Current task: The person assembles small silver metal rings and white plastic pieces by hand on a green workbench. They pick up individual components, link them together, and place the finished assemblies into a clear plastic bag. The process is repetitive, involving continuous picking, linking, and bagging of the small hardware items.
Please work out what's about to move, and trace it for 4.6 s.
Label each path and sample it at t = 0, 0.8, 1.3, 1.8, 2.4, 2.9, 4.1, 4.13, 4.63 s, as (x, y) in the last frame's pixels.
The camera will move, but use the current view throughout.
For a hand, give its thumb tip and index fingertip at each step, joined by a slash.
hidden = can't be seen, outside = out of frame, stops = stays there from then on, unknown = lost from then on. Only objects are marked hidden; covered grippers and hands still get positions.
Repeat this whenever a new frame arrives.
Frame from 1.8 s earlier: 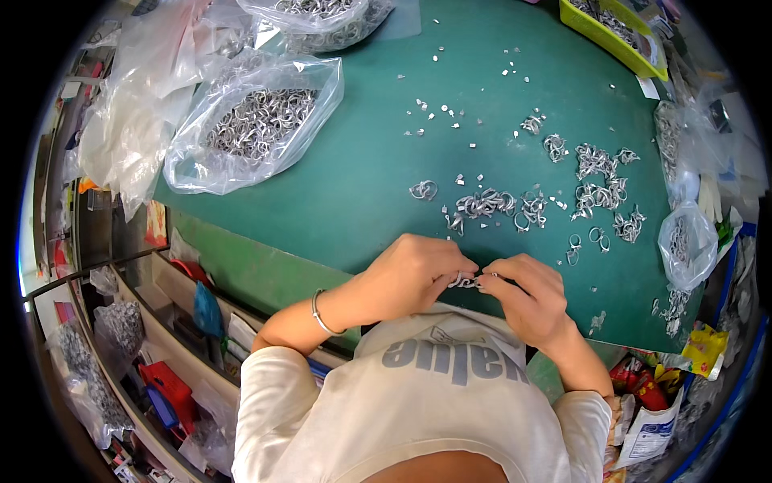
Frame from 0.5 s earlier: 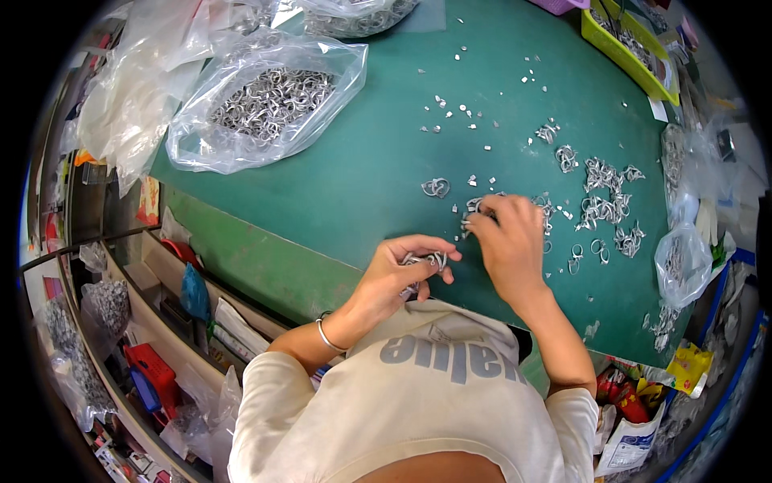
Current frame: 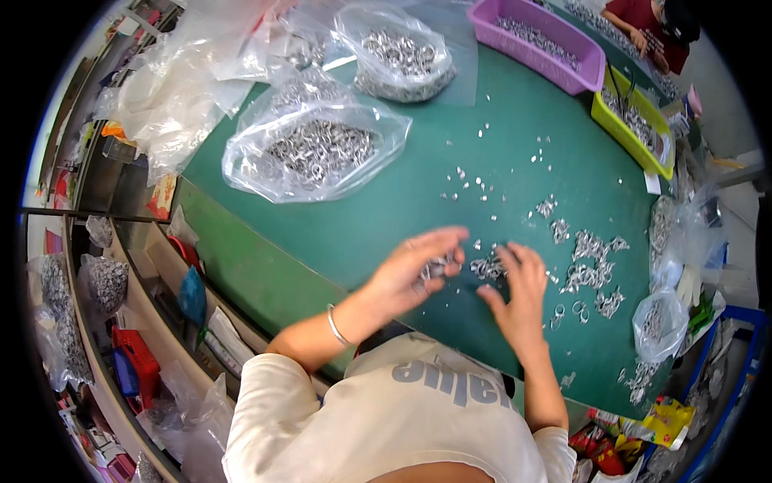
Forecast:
clump of silver rings: (487, 266) (487, 266) (487, 266) (521, 277) (499, 199) (509, 201) stops
large clump of silver rings: (589, 256) (582, 250) (609, 260) (581, 283) (610, 294) stops
tiny cluster of silver rings: (545, 208) (545, 208) (528, 228) hidden hidden hidden hidden hidden hidden
handful of loose silver rings: hidden hidden hidden hidden (526, 294) (528, 297) (509, 335) (505, 334) (416, 274)
left hand: (450, 238)/(464, 234) (516, 206)/(536, 185) (516, 225)/(536, 224) (512, 293)/(532, 280) (499, 209)/(513, 192) (515, 315)/(538, 297) (516, 301)/(527, 323) (513, 299)/(524, 321) (438, 266)/(444, 254)
right hand: (492, 282)/(501, 257) (559, 261)/(590, 232) (621, 265)/(611, 252) (572, 307)/(596, 274) (609, 301)/(622, 293) (536, 324)/(552, 310) (507, 347)/(511, 328) (503, 346)/(507, 327) (464, 248)/(466, 242)

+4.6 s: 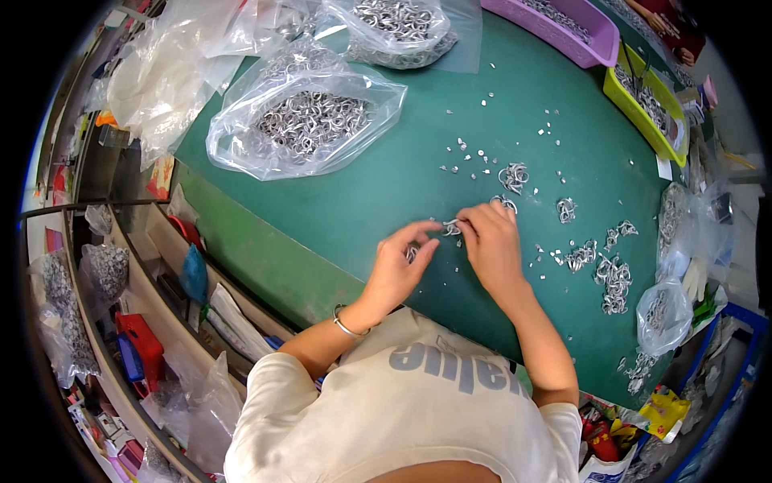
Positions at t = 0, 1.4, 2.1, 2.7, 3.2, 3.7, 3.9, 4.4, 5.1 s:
small tangle of silver rings: (451, 227) (492, 257) (495, 264) (499, 267) (500, 277) (503, 277) (504, 279) (502, 278) (497, 276)
handful of loose silver rings: (413, 252) hidden (449, 275) (449, 274) (451, 280) (451, 288) (450, 286) (449, 282) (447, 277)
left hand: (436, 244)/(442, 231) (472, 263)/(487, 249) (487, 280)/(498, 247) (479, 273)/(495, 245) (482, 283)/(495, 266) (481, 279)/(492, 267) (478, 279)/(493, 272) (462, 276)/(491, 265) (476, 260)/(495, 259)
right hand: (463, 225)/(466, 219) (497, 268)/(504, 267) (499, 273)/(512, 250) (509, 272)/(510, 266) (514, 275)/(514, 269) (513, 277)/(517, 272) (512, 276)/(515, 274) (508, 276)/(507, 274) (504, 279)/(511, 273)

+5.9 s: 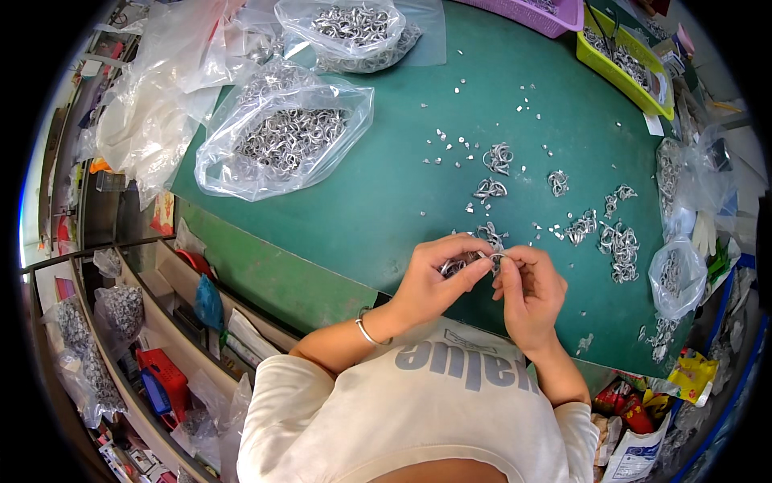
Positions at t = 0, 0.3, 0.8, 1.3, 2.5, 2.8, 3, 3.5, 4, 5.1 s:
small tangle of silver rings: (495, 262) (493, 260) (488, 265) (480, 273) (482, 281) (478, 280) (477, 279) (481, 279) (489, 278) hidden
handful of loose silver rings: (454, 266) (447, 260) (451, 254) (442, 258) (433, 278) (427, 279) (430, 267) (436, 270) (455, 294) (450, 279)
left hand: (482, 261)/(489, 256) (478, 248)/(485, 255) (480, 246)/(485, 262) (472, 254)/(476, 266) (473, 270)/(476, 274) (471, 269)/(472, 272) (469, 262)/(471, 273) (471, 264)/(475, 279) (482, 256)/(485, 278) (469, 247)/(477, 263)
right hand: (501, 263)/(502, 257) (503, 261)/(505, 252) (498, 266)/(498, 260) (495, 268)/(493, 259) (491, 285)/(495, 276) (487, 285)/(499, 293) (486, 287)/(500, 296) (493, 291)/(501, 296) (500, 288)/(510, 295) (544, 246)/(553, 240)

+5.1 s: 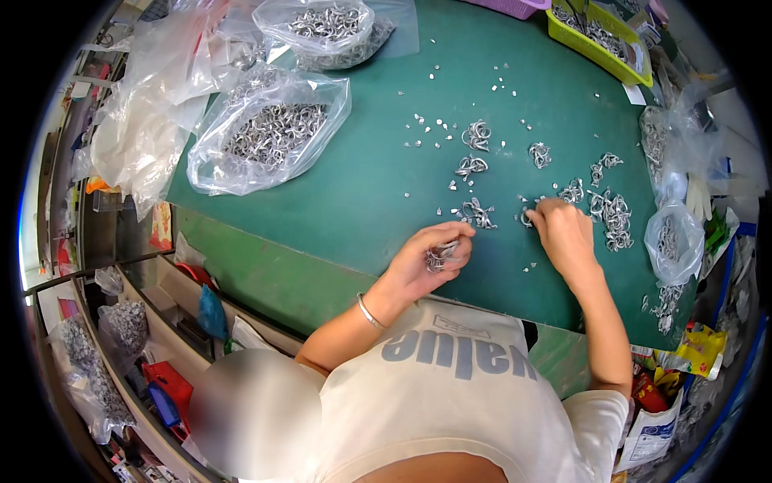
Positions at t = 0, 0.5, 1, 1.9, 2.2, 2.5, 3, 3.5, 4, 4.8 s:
clump of silver rings: (476, 135) (476, 135) (476, 135) (476, 135) (476, 135) (476, 135) (476, 135) (474, 136) (503, 173) (536, 172)
large clump of silver rings: (614, 220) (614, 220) (614, 220) (614, 220) (614, 220) (614, 220) (614, 220) (600, 201) (617, 219) (554, 211)
handful of loose silver rings: (439, 256) (439, 238) (460, 244) (403, 215) (378, 194) hidden hidden hidden hidden hidden
left hand: (455, 222)/(464, 238) (427, 197)/(463, 203) (461, 201)/(486, 218) (399, 183)/(418, 187) (357, 175)/(374, 157) (248, 136)/(260, 117) (469, 175)/(479, 132) (470, 142)/(483, 118) (516, 152)/(517, 159) (542, 176)/(545, 156)
right hand: (532, 219)/(541, 212) (523, 198)/(523, 189) (475, 226)/(470, 215) (385, 35)/(380, 32) (419, 166)/(408, 156) (471, 193)/(461, 180) (530, 227)/(566, 172) (605, 205)/(608, 190) (609, 233)/(634, 211) (583, 201)/(579, 191)

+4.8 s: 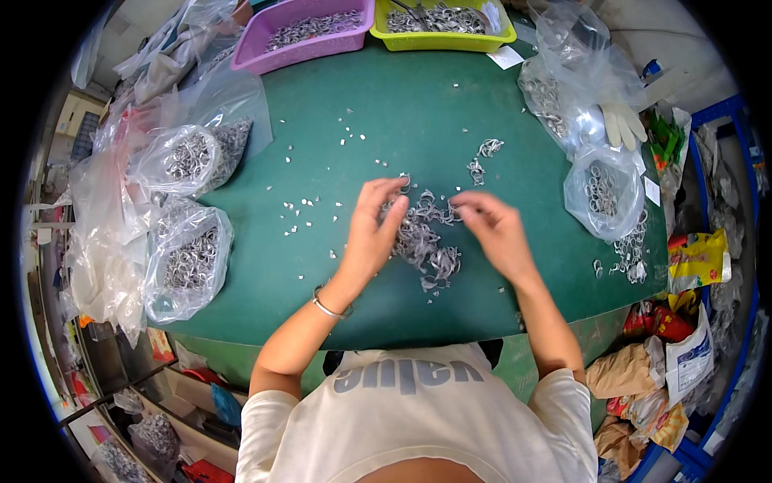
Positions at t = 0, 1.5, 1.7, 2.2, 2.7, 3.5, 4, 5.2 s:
large clump of silver rings: (427, 239) (369, 248) hidden hidden hidden hidden hidden hidden
few interlocked silver rings: hidden hidden (437, 288) (439, 262) (453, 280) (428, 275) (426, 288) (424, 276)
left hand: (408, 207)/(406, 185) (343, 233)/(339, 217) (371, 255)/(370, 229) (346, 243)/(342, 235) (398, 278)/(408, 262) (415, 281)/(420, 273) (409, 287)/(415, 275) (411, 287)/(418, 282)
right hand: (464, 210)/(457, 201) (425, 273)/(423, 255) (462, 250)/(466, 239) (445, 266)/(441, 255) (458, 291)/(456, 270) (443, 274)/(434, 268) (440, 283)/(432, 280) (431, 280)/(429, 261)

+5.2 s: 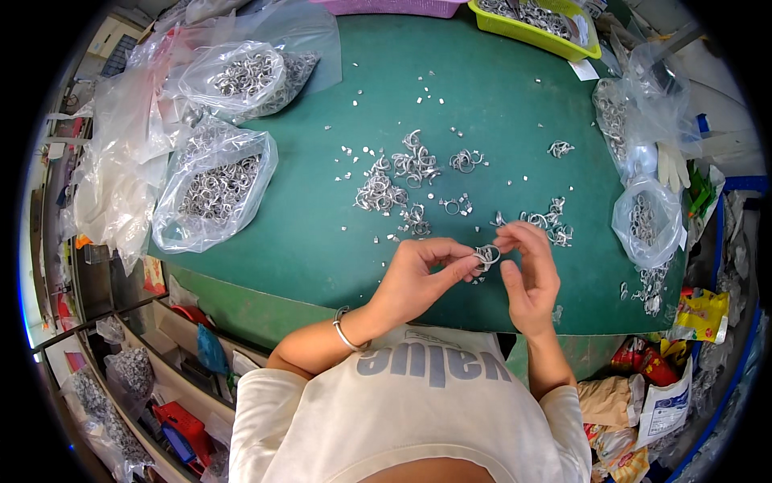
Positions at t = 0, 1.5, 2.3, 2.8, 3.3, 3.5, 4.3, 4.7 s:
left hand: (472, 263)/(478, 260) (461, 241)/(481, 234) (457, 263)/(478, 232) (456, 256)/(470, 219) (435, 235)/(440, 213) (441, 236)/(444, 216) (444, 256)/(445, 239) (437, 262)/(440, 249)
right hand: (496, 261)/(501, 241) (489, 247)/(489, 245) (489, 251)/(483, 244) (495, 248)/(483, 239) (486, 219)/(490, 199) (463, 213)/(468, 198) (513, 201)/(519, 199) (454, 205)/(442, 198)

